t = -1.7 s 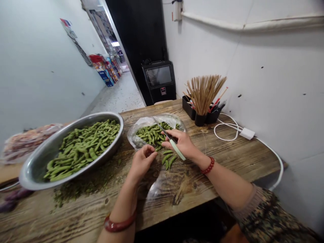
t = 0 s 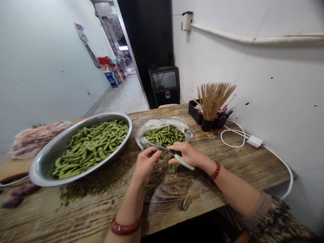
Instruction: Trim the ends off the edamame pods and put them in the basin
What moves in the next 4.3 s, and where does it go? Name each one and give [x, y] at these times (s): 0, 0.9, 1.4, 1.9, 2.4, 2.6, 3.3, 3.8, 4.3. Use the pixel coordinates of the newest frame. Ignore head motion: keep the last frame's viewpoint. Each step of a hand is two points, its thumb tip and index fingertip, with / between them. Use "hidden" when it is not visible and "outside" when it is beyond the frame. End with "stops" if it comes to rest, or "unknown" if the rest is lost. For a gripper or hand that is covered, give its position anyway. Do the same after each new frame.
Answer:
scissors with pale green handles: [174, 154] [173, 152] [174, 153] [171, 153] [172, 153] [172, 154] [175, 145] [175, 152] [173, 153]
handful of green edamame pods: [160, 152] [157, 149] [157, 146] [157, 150] [158, 151] [159, 151] [169, 157] [160, 147] [159, 151]
left hand: [163, 152]/[161, 151] [161, 149]/[160, 150] [157, 148]/[159, 148] [161, 150]/[160, 149] [163, 152]/[161, 150] [162, 151]/[162, 150] [171, 162]/[172, 162] [161, 149]/[161, 148] [164, 151]/[165, 149]
right hand: [169, 164]/[166, 152] [170, 164]/[166, 147] [168, 162]/[166, 147] [168, 167]/[164, 149] [169, 164]/[164, 150] [170, 162]/[165, 150] [171, 153]/[170, 141] [169, 163]/[166, 145] [168, 168]/[165, 150]

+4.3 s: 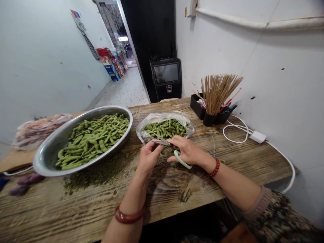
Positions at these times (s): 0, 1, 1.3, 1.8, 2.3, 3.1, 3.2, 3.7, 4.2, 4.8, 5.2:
scissors with pale green handles: [173, 147] [175, 144] [174, 147] [172, 147] [172, 147] [174, 144] [177, 141] [177, 138] [177, 138] [175, 147] [175, 148]
handful of green edamame pods: [159, 145] [155, 141] [155, 141] [151, 140] [151, 142] [153, 145] [154, 149] [172, 158] [158, 147] [153, 147] [155, 145]
left hand: [165, 145]/[165, 143] [159, 142]/[156, 142] [155, 141]/[152, 141] [157, 143]/[156, 141] [158, 143]/[157, 142] [155, 141]/[153, 143] [155, 141]/[154, 144] [173, 161]/[177, 159] [166, 148]/[164, 147] [161, 143]/[158, 143] [163, 145]/[162, 144]
right hand: [168, 162]/[166, 144] [169, 153]/[168, 141] [169, 158]/[166, 141] [169, 160]/[165, 142] [167, 163]/[165, 144] [170, 154]/[167, 141] [171, 149]/[169, 137] [171, 146]/[171, 134] [171, 145]/[171, 134] [169, 160]/[166, 143] [170, 161]/[166, 145]

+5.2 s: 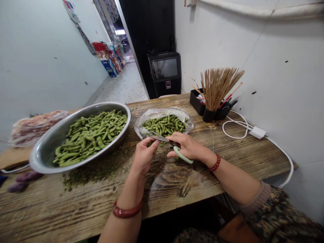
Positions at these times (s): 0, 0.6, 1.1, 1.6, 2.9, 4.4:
scissors with pale green handles: [173, 144] [174, 144] [173, 143] [172, 143] [177, 133] [173, 145]
handful of green edamame pods: [153, 142] [152, 141] [152, 144] [152, 141] [177, 152] [152, 143]
left hand: [161, 141]/[160, 140] [161, 142]/[160, 141] [157, 139]/[154, 139] [159, 140]/[157, 139] [180, 155]/[181, 153] [161, 141]/[161, 139]
right hand: [168, 157]/[165, 141] [170, 155]/[166, 142] [168, 156]/[165, 139] [168, 158]/[164, 140] [170, 140]/[170, 129] [168, 159]/[164, 140]

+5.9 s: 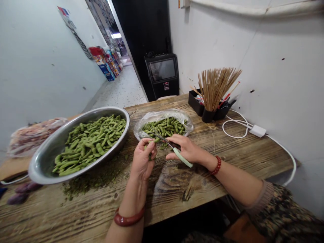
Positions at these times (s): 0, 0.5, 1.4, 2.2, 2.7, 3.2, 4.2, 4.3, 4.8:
scissors with pale green handles: [173, 147] [173, 148] [185, 128] [179, 133] [175, 144] [173, 147] [174, 148] [174, 148] [176, 143]
left hand: [156, 143]/[152, 142] [156, 143]/[152, 143] [164, 144]/[164, 145] [165, 146]/[164, 146] [160, 144]/[161, 140] [163, 145]/[160, 144] [162, 146]/[163, 148] [162, 146]/[162, 148] [156, 143]/[156, 141]
right hand: [166, 160]/[164, 144] [165, 159]/[164, 147] [176, 132]/[174, 126] [172, 140]/[170, 131] [168, 153]/[167, 142] [169, 162]/[164, 144] [170, 159]/[166, 145] [171, 159]/[166, 145] [169, 153]/[168, 141]

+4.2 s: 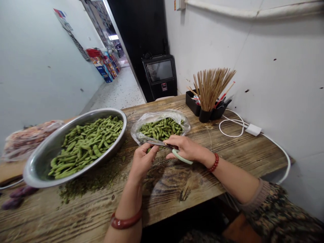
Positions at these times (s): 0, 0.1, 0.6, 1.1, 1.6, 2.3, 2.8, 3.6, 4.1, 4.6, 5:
scissors with pale green handles: [171, 148] [172, 148] [173, 143] [170, 148] [170, 148] [177, 134] [177, 134] [176, 137] [176, 137] [175, 137] [171, 147]
handful of green edamame pods: [150, 149] [150, 149] [151, 145] [150, 151] [148, 150] [160, 148] [159, 149] [158, 149] [157, 150] [154, 150] [148, 148]
left hand: [160, 146]/[160, 148] [159, 147]/[160, 148] [153, 144]/[153, 142] [155, 145]/[153, 143] [152, 143]/[150, 142] [161, 151]/[164, 146] [160, 150]/[162, 149] [157, 150]/[159, 148] [159, 152]/[160, 151] [159, 150]/[160, 149] [157, 145]/[154, 144]
right hand: [168, 160]/[163, 145] [168, 159]/[163, 146] [166, 153]/[165, 141] [165, 162]/[162, 144] [165, 159]/[163, 147] [170, 139]/[169, 130] [170, 139]/[168, 130] [168, 142]/[167, 133] [168, 143]/[167, 133] [167, 143]/[166, 134] [165, 159]/[163, 144]

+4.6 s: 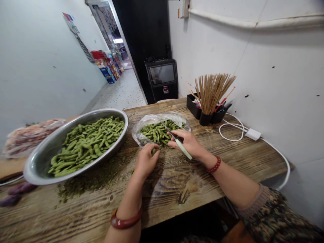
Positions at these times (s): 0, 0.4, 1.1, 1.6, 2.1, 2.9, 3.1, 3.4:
scissors with pale green handles: [176, 139] [171, 149] [171, 151] [172, 150] [170, 151] [168, 148] stops
handful of green edamame pods: [154, 151] [148, 149] [149, 149] [148, 149] [143, 154] stops
left hand: [159, 152]/[160, 150] [157, 146]/[155, 145] [158, 148]/[156, 148] [157, 148]/[154, 148] [150, 144]/[146, 145] stops
right hand: [168, 145]/[167, 135] [165, 160]/[163, 145] [165, 163]/[162, 149] [167, 161]/[164, 149] [164, 164]/[162, 146] [163, 163]/[161, 144] [164, 161]/[161, 145] [164, 160]/[162, 146]

